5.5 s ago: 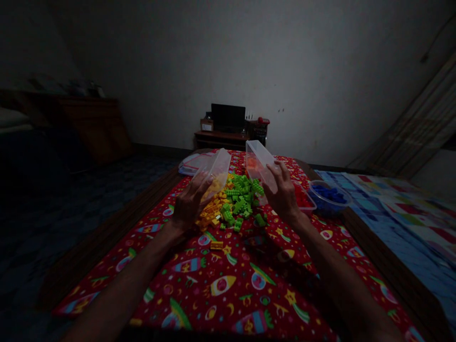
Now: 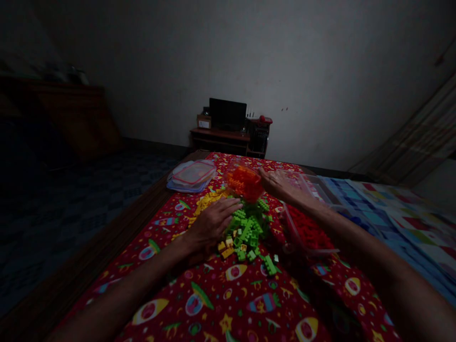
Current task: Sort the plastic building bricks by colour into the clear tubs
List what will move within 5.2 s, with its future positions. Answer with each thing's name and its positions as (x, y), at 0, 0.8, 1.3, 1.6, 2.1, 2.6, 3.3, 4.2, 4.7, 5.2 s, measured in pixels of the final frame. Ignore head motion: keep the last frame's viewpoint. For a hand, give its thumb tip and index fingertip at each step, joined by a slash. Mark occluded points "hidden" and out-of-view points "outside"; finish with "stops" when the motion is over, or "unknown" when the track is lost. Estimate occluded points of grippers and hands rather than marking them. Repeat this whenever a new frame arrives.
small clear tub: (245, 182) (243, 185) (242, 177) (245, 169) (263, 180) (266, 179) (267, 177) (267, 177) (267, 177) hidden
clear rectangular tub: (309, 233) (309, 233) (309, 233) (309, 233) (309, 233) (309, 233) (309, 233) (309, 233) (307, 229) (268, 193)
left hand: (231, 217)/(243, 206) (239, 211)/(243, 201) (248, 198)/(252, 196) (245, 204)/(246, 203) (240, 207)/(246, 200) (240, 207)/(245, 201) (240, 207)/(245, 201) (240, 212)/(242, 203) (241, 223)/(243, 220) (237, 217)/(236, 223)
right hand: (265, 180)/(259, 175) (257, 197)/(243, 189) (256, 193)/(241, 184) (263, 177)/(253, 167) (273, 179)/(272, 181) (278, 179)/(277, 177) (292, 179)/(292, 181) (331, 241)/(328, 245) (335, 242)/(322, 239) (296, 198)/(288, 191)

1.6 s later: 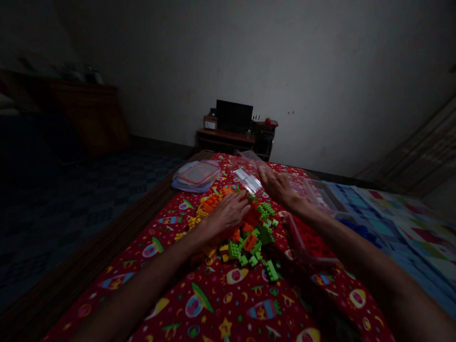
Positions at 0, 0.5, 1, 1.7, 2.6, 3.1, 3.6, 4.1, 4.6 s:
small clear tub: (250, 172) (267, 183) (270, 183) stops
clear rectangular tub: (312, 239) (312, 239) (312, 239) (312, 239) (312, 239) (311, 236) (272, 197) (250, 191) (248, 186)
left hand: (249, 207)/(250, 206) (244, 209)/(249, 203) (244, 210)/(249, 204) (243, 210)/(248, 204) (243, 214)/(246, 205) (244, 226)/(246, 223) (240, 220)/(238, 226) (248, 201)/(254, 190) (239, 209)/(243, 207)
right hand: (268, 181)/(257, 170) (277, 183)/(276, 184) (282, 183)/(282, 181) (297, 184)/(297, 186) (335, 249)/(332, 253) (340, 251)/(326, 246) (301, 204)/(292, 196) (273, 199)/(261, 187) (269, 193)/(259, 182)

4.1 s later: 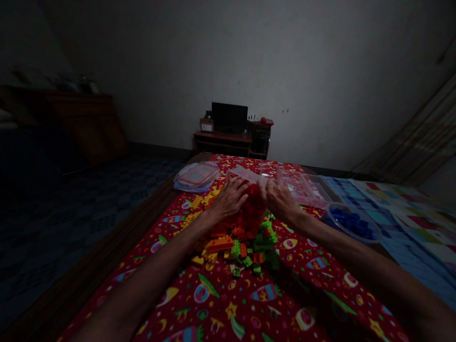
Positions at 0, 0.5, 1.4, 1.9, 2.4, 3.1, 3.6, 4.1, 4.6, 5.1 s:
clear rectangular tub: (247, 187) (245, 182) (244, 176) (240, 176) (244, 171) (281, 175) (308, 207) (312, 219) (308, 224) (308, 224)
round clear tub: (352, 225) (352, 225) (352, 225) (352, 225) (352, 225) (352, 225) (352, 225) (352, 225) (352, 225) (334, 213)
left hand: (246, 196)/(252, 185) (238, 204)/(242, 202) (244, 202)/(247, 200) (245, 197)/(245, 201) unknown
right hand: (269, 193)/(258, 183) (265, 188)/(256, 178) (264, 184)/(255, 173) (263, 182)/(253, 171) (266, 177)/(257, 164) (298, 180)/(290, 177) (335, 224)/(327, 215) (331, 231)/(324, 220) (381, 229)/(383, 232) unknown

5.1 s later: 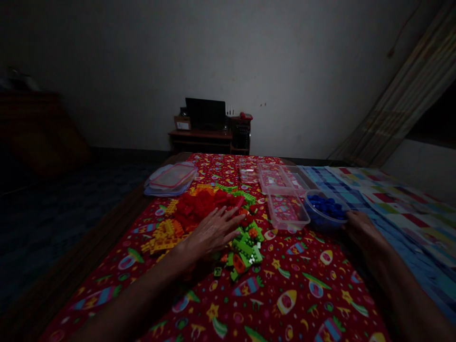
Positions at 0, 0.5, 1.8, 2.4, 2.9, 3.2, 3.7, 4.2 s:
round clear tub: (307, 200) (288, 190) (223, 176) (220, 173) (224, 166) (224, 166) (305, 165) hidden
left hand: (237, 233)/(245, 217) (215, 228)/(219, 224) (224, 208)/(230, 200) (227, 187)/(228, 183) (226, 189)/(229, 184) (229, 189)/(229, 192) (217, 198)/(222, 189) (238, 251)/(251, 237)

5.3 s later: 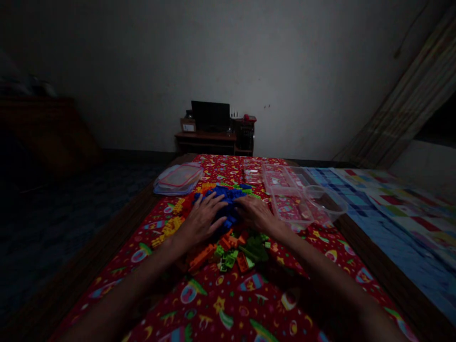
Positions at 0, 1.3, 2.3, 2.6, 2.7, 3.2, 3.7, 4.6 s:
pile of plastic building bricks: (217, 225) (219, 233) (219, 236) (214, 244) (213, 245) (220, 237) (223, 236) (223, 238)
left hand: (224, 219)/(228, 208) (196, 208)/(202, 200) (213, 201)/(211, 185) (169, 207)/(169, 198) (171, 209)/(171, 202) (210, 200)/(211, 187) (176, 305)/(174, 244) (219, 214)/(221, 188)
right hand: (239, 211)/(234, 204) (231, 192)/(227, 189) (220, 178)/(233, 188) (195, 193)/(196, 187) (199, 196)/(199, 191) (237, 198)/(231, 190) (284, 280)/(279, 241) (239, 210)/(231, 190)

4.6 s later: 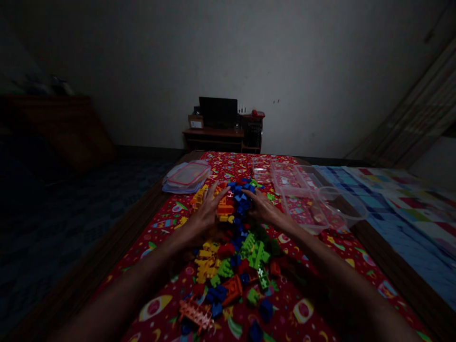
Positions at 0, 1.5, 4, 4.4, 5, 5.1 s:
pile of plastic building bricks: (232, 241) (231, 221) (226, 237) (227, 238) stops
left hand: (227, 215)/(229, 187) (206, 199)/(206, 182) (202, 198)/(208, 189) (200, 190)/(201, 183) (206, 196)/(212, 190) (212, 194)/(216, 188)
right hand: (248, 211)/(239, 191) (253, 186)/(252, 176) (216, 168)/(219, 170) (219, 186)/(221, 189) (253, 184)/(255, 192) (248, 186)/(249, 194)

